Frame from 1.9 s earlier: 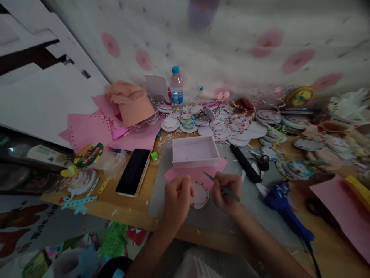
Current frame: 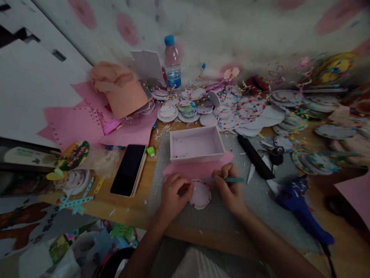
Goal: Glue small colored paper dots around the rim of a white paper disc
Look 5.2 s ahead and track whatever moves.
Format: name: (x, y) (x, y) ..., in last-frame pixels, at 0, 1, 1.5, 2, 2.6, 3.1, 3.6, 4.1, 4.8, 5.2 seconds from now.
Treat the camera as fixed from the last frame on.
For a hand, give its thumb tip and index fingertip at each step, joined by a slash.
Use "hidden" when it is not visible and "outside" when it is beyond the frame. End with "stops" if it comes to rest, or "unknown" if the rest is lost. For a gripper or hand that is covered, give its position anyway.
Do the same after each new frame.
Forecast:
right hand: (216, 175)/(225, 180) (212, 176)/(220, 179) (212, 176)/(221, 178) (212, 176)/(221, 177) (211, 176)/(219, 177) stops

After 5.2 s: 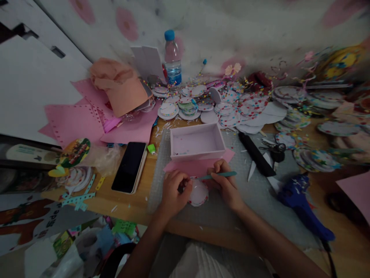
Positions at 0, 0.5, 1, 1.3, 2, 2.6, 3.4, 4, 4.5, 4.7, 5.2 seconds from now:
teal tweezers: (217, 175) (216, 176) (216, 175) (216, 175) (217, 173) (215, 174) (220, 171) (226, 171) (228, 171) (227, 170) (228, 182)
left hand: (191, 180)/(189, 185) (191, 180)/(189, 185) (191, 180)/(189, 186) (191, 180)/(189, 185) (189, 181)/(190, 185) (191, 180)/(189, 185) (191, 180)/(189, 185) (195, 176)/(191, 184) (192, 175)/(190, 183) (188, 174)/(191, 183) (193, 184)/(193, 179)
right hand: (211, 172)/(218, 173) (210, 172)/(217, 173) (210, 173)/(216, 174) (210, 172)/(216, 173) (212, 170)/(219, 171) (211, 171)/(217, 171) (215, 168)/(221, 170) (222, 167)/(228, 170) (223, 167)/(228, 169) (222, 167)/(228, 168) (227, 162)/(228, 182)

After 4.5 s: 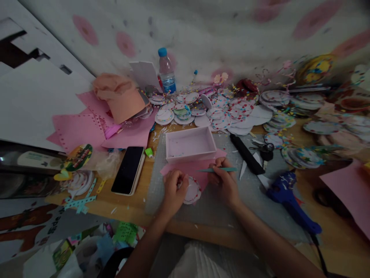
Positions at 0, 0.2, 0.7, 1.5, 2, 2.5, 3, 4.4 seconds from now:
teal tweezers: (217, 170) (217, 169) (218, 180) (226, 173) (228, 170) (228, 169) (210, 173) (204, 181)
left hand: (186, 175)/(185, 183) (182, 174)/(185, 183) (187, 184)/(188, 180) (189, 180)/(189, 181) (189, 183)/(191, 180) (188, 178)/(191, 180) (187, 177)/(189, 177) (185, 176)/(185, 186)
right hand: (213, 166)/(218, 168) (213, 166)/(218, 167) (216, 162)/(218, 181) (225, 155)/(225, 171) (229, 154)/(229, 168) (229, 154)/(229, 168) (205, 167)/(208, 173) (197, 177)/(200, 183)

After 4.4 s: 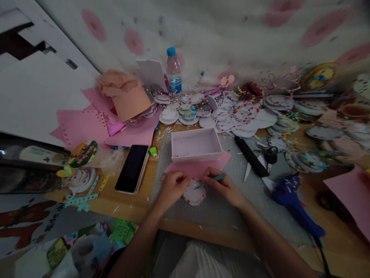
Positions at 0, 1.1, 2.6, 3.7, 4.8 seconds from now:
teal tweezers: (210, 181) (220, 171) (212, 182) outside (260, 256)
white paper disc with dotted rim: (194, 192) (195, 190) (194, 191) (200, 176) (200, 176)
left hand: (191, 176)/(189, 186) (186, 176)/(190, 180) (184, 176)/(185, 178) (198, 228)/(199, 247) (210, 212)/(215, 226)
right hand: (204, 177)/(206, 184) (221, 163)/(221, 171) (206, 176)/(209, 183) (274, 272)/(284, 271) (237, 233)/(242, 254)

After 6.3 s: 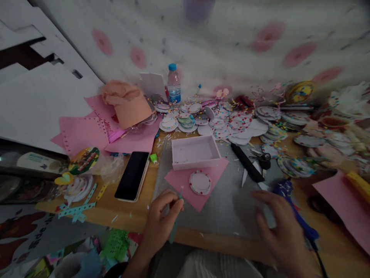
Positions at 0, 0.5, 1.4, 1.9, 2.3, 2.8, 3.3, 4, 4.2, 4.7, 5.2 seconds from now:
teal tweezers: (175, 219) (182, 212) (190, 204) (189, 204) (190, 204) (190, 204) (187, 202) (208, 223) (212, 224) (243, 174) (225, 177)
blue hot glue gun: (291, 205) (301, 207) (241, 202) (240, 203) (239, 204) (239, 204) (304, 205) (302, 210) stops
left hand: (183, 199)/(180, 214) (191, 196)/(188, 210) (198, 203)/(193, 211) (198, 204)/(194, 211) (198, 203)/(194, 211) (199, 203)/(194, 211) (199, 203)/(194, 211) (209, 202)/(207, 213) (210, 200)/(205, 213) (193, 178)/(191, 184) (195, 181)/(195, 185)
right hand: (255, 210)/(251, 198) (294, 214)/(300, 207) (234, 210)/(235, 210) (233, 211)/(231, 201) (233, 210)/(230, 200) (234, 211)/(230, 204) (294, 218)/(300, 206) (213, 224)/(207, 227) (214, 216)/(209, 223) (234, 169)/(242, 174) (216, 172)/(223, 176)

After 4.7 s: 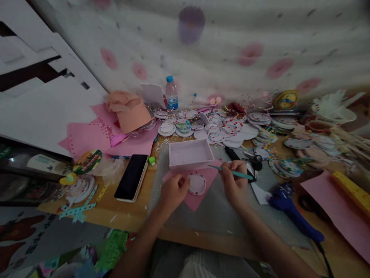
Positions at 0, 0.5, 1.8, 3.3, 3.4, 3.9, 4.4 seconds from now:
teal tweezers: (232, 172) (217, 177) (216, 173) (207, 171) (207, 171) (207, 171) (219, 172)
white paper disc with dotted rim: (196, 184) (199, 188) (198, 190) (197, 197) (197, 197) (198, 197) (199, 191)
left hand: (189, 179)/(187, 185) (191, 182)/(191, 186) (190, 183)/(190, 187) (191, 187)/(189, 193) (191, 187)/(189, 193) (191, 186)/(189, 192) (192, 184)/(192, 188)
right hand: (224, 168)/(232, 173) (209, 172)/(216, 176) (212, 169)/(217, 172) (204, 168)/(205, 173) (204, 168)/(205, 173) (205, 168)/(205, 173) (218, 163)/(217, 170)

